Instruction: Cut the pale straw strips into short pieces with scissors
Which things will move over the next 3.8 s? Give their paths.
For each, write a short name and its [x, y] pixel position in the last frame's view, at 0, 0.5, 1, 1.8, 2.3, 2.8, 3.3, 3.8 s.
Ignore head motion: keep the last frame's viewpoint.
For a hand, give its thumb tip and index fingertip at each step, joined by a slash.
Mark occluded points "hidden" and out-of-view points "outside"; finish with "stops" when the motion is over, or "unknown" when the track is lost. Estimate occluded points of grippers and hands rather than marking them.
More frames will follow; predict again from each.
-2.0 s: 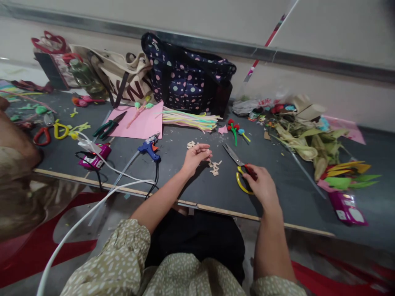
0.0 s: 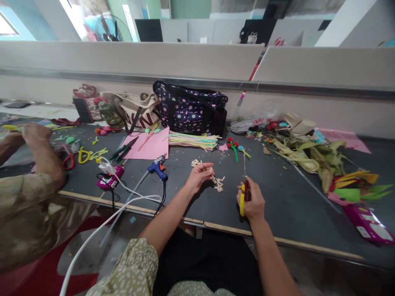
scissors with red and yellow handles: [245, 183] [243, 181] [255, 179] [228, 181] [234, 166] [232, 168] [242, 165] [241, 166]
short pale straw strip: [212, 169] [212, 171] [211, 171] [210, 167] [216, 154] [218, 158] hidden hidden
left hand: [214, 171]/[212, 166] [214, 171]/[212, 170] [212, 171]/[210, 171] [211, 167]/[208, 164] [217, 155]/[214, 153] [220, 159]/[217, 156] [196, 148]/[193, 149] [205, 164]/[202, 163]
right hand: [240, 192]/[246, 177] [240, 191]/[246, 177] [246, 188]/[255, 177] [229, 186]/[232, 177] [235, 171]/[232, 165] [234, 173]/[231, 167] [241, 170]/[240, 164] [240, 171]/[239, 164]

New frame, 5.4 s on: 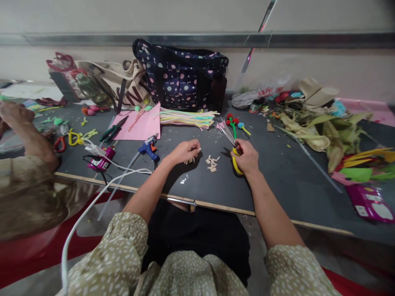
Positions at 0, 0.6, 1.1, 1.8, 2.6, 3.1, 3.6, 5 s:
scissors with red and yellow handles: [235, 146] [233, 147] [226, 149] [223, 150] stops
short pale straw strip: hidden [190, 140] [206, 134] [205, 137] [206, 140] stops
left hand: [197, 150]/[198, 148] [191, 142]/[188, 141] [207, 135]/[204, 134] [208, 140]/[205, 137] stops
right hand: [234, 152]/[233, 143] [232, 153]/[231, 143] [227, 153]/[225, 145] [226, 154]/[222, 147] stops

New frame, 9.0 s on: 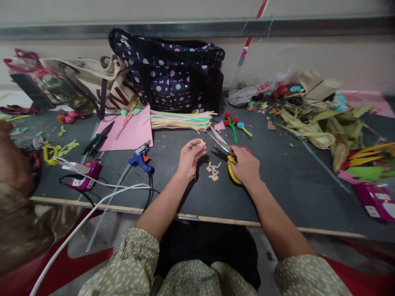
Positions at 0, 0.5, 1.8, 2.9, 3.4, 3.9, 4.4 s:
right hand: [230, 160]/[229, 150] [229, 160]/[225, 151] [227, 161]/[223, 154] [227, 162]/[223, 156] [228, 161]/[228, 153] stops

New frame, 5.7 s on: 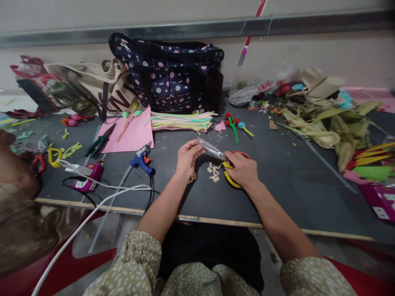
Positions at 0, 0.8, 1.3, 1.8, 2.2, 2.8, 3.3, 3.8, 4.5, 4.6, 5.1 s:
scissors with red and yellow handles: [224, 158] [231, 152] [228, 156] [224, 158] [224, 158] [232, 153] [228, 156] [224, 156] [224, 158] [224, 158] [230, 153]
right hand: [229, 162]/[224, 156] [232, 160]/[231, 152] [231, 161]/[227, 153] [229, 162]/[224, 157] [229, 163]/[225, 159] [234, 160]/[234, 153] [233, 161]/[228, 153] [230, 161]/[225, 154] [227, 162]/[224, 158] [228, 162]/[225, 157] [232, 161]/[230, 153]

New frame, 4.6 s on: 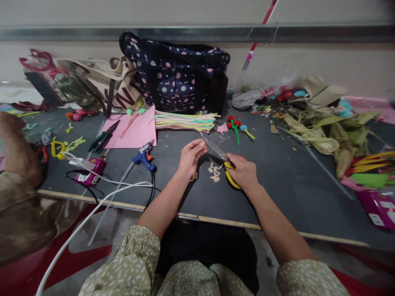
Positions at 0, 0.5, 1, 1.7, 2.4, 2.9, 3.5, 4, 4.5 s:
scissors with red and yellow handles: [225, 159] [232, 154] [228, 157] [225, 157] [225, 157] [226, 156] [228, 156] [235, 152] [236, 151]
short pale straw strip: [204, 143] [204, 143] [203, 142] [205, 145] [206, 145] [204, 145] [204, 143] [202, 142] [202, 154]
left hand: [205, 144]/[202, 141] [204, 143]/[203, 142] [204, 144]/[202, 141] [206, 146]/[203, 144] [206, 146]/[204, 143] [205, 147]/[203, 143] [205, 145]/[203, 142] [203, 145]/[203, 141] [200, 155]/[202, 153]
right hand: [229, 163]/[226, 158] [233, 162]/[231, 154] [232, 162]/[228, 154] [229, 162]/[226, 154] [229, 163]/[226, 157] [230, 162]/[227, 154] [230, 162]/[229, 154] [235, 160]/[235, 152] [236, 160]/[235, 152]

